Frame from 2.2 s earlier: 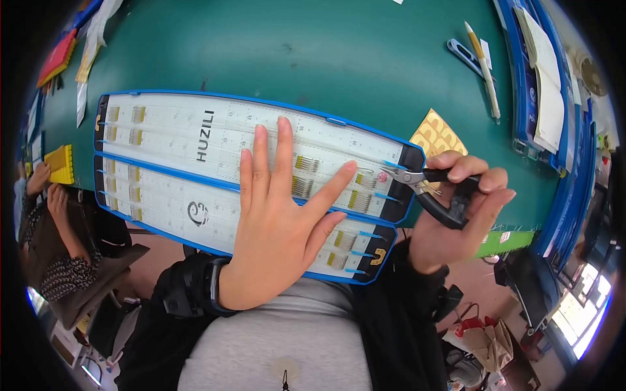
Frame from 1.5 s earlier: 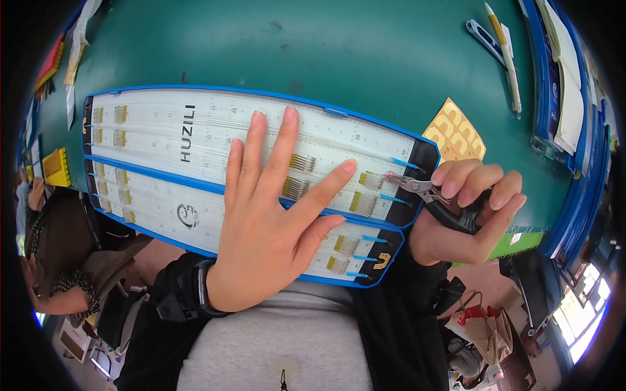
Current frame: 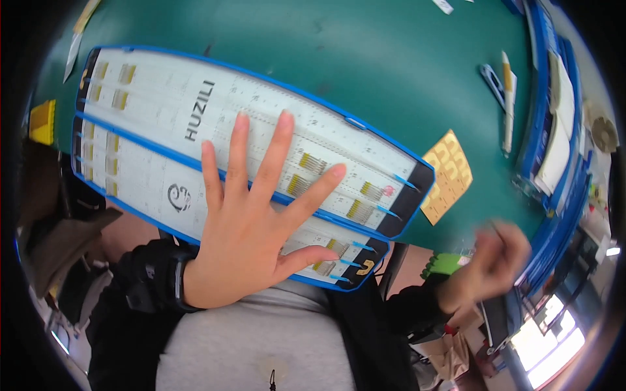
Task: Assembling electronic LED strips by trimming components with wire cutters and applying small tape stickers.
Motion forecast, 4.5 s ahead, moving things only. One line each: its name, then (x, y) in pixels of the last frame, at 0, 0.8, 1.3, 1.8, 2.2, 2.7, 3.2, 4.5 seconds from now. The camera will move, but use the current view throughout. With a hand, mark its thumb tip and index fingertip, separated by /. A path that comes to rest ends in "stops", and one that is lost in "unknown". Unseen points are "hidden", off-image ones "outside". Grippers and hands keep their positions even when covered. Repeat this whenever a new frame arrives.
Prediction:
blue HUZILI case full of hooks: (245, 176) (245, 176) (245, 176) (245, 176) (245, 176) (245, 176) (245, 176) (171, 133)
right hand: (489, 227)/(494, 226) (450, 263)/(454, 266) (457, 258)/(457, 258) (343, 345)/(328, 355) unknown

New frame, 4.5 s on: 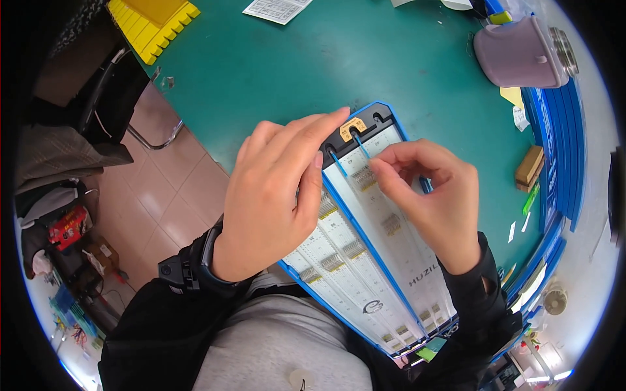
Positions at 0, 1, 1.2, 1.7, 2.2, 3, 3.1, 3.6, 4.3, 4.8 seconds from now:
black-handled wire cutters: (454, 331) (454, 331) (454, 331) (454, 331) (458, 334) (465, 341) (462, 332) (455, 320) stops
blue HUZILI case full of hooks: (370, 239) (373, 255) (375, 258) (392, 283) stops
thin fishing line with hooks: (370, 162) (468, 247) (461, 243) (481, 225) stops
left hand: (311, 158)/(342, 117) (277, 171)/(350, 139) (277, 164)/(348, 134) (399, 268)/(432, 247) (387, 297)/(415, 275) (400, 296)/(428, 281) (399, 301)/(428, 285) (394, 306)/(423, 287) stops
right hand: (379, 168)/(385, 162) (490, 256)/(495, 251) (474, 255)/(478, 253) (445, 300)/(451, 300) (444, 316)/(471, 301) (472, 351)/(486, 343) (475, 336)/(482, 328) (476, 324)/(469, 320) stops

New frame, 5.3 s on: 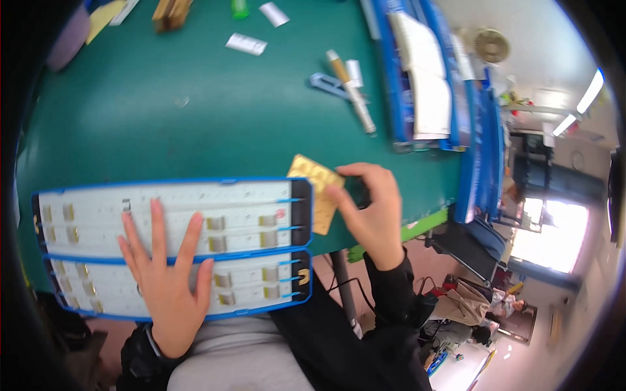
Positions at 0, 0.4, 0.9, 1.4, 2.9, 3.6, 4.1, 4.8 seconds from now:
blue hook case with printed lid: (440, 68) (441, 61) (500, 121) (168, 320) (154, 254) (211, 223) (187, 217) (164, 220)
left hand: (202, 263)/(198, 222) (199, 257)/(195, 218) (313, 385)/(302, 290) outside/(223, 314) (233, 361)/(226, 296) (155, 336)/(137, 259) (161, 332)/(182, 251) (232, 349)/(203, 259)
right hand: (332, 188)/(348, 173) (437, 100)/(463, 102) (474, 239)/(481, 187) (434, 299)/(357, 231) (115, 220)/(89, 206) (363, 250)/(344, 229) (342, 249)/(313, 231) (322, 180)/(268, 159)

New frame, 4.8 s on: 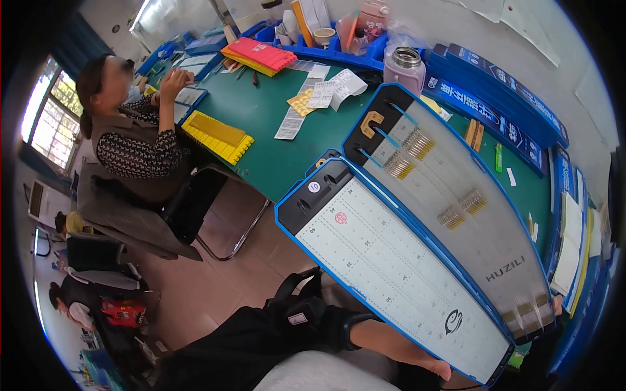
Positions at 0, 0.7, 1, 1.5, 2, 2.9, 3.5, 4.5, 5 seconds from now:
blue hook case with printed lid: (425, 244) (403, 262) (445, 251) (558, 187) (559, 202) (505, 127) (505, 136) (505, 136) hidden
small stack of blue printed cases: (486, 122) (486, 122) (486, 122) (486, 122) (488, 121) (501, 107) (481, 116) (513, 136) (513, 136)
thin fishing line with hooks: (473, 204) (473, 204) (473, 204) (473, 204) hidden hidden hidden (463, 197) (473, 232)
left hand: (405, 334)/(425, 281) (428, 361)/(455, 303) (451, 339)/(466, 280) (429, 164)/(438, 145) (456, 119)/(470, 103) (476, 95)/(482, 85) (462, 112)/(465, 105) (425, 308)/(434, 255) (439, 317)/(444, 261)
right hand: (495, 286)/(471, 261) (467, 368)/(490, 290) (485, 327)/(521, 263) (565, 260)/(586, 224) (567, 270)/(581, 239) (524, 166)/(530, 138) (556, 197)/(550, 189) (470, 203)/(469, 202) (515, 285)/(517, 283)

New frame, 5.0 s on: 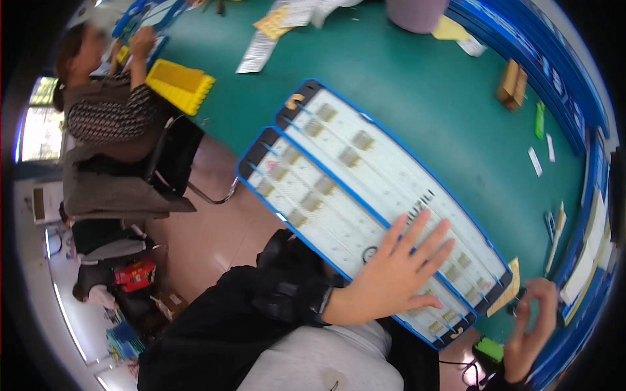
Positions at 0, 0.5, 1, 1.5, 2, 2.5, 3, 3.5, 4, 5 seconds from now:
black-handled wire cutters: (515, 307) (515, 307) (515, 307) (507, 296) (504, 294) (500, 294) (500, 298) (499, 296) (498, 296) (514, 303)
thin fishing line with hooks: (504, 221) (504, 273) hidden hidden hidden hidden hidden hidden hidden hidden
left hand: (434, 309)/(452, 242) (454, 317)/(475, 264) (447, 305)/(471, 263) (441, 314)/(464, 264) (443, 313)/(461, 264) (446, 314)/(461, 264) (445, 313)/(457, 265) (444, 314)/(459, 264) (439, 308)/(457, 266) (435, 288)/(459, 247)
right hand: (528, 297)/(530, 294) (492, 274)/(498, 266) (495, 316)/(528, 284) (533, 308)/(534, 286) (539, 302)/(524, 292) (538, 303)/(526, 291) (539, 305)/(525, 296) (539, 304)/(525, 294) (537, 304)/(524, 293) (484, 352)/(490, 356)

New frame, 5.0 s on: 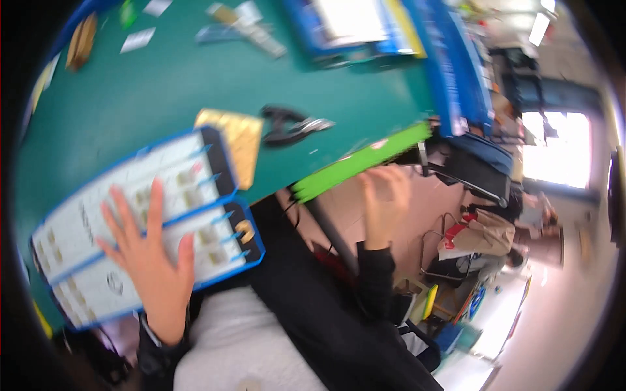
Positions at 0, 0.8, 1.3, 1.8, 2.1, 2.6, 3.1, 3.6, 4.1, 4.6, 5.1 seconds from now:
blue HUZILI case full of hooks: (147, 233) (147, 233) (147, 233) (147, 233) (110, 254) (126, 241) (127, 239) (128, 236) (130, 236) stops
left hand: (184, 236)/(150, 192) (210, 271)/(202, 233) (83, 345)/(110, 354) (61, 317)/(55, 309) unknown
right hand: (357, 177)/(368, 172) (275, 275)/(280, 280) unknown

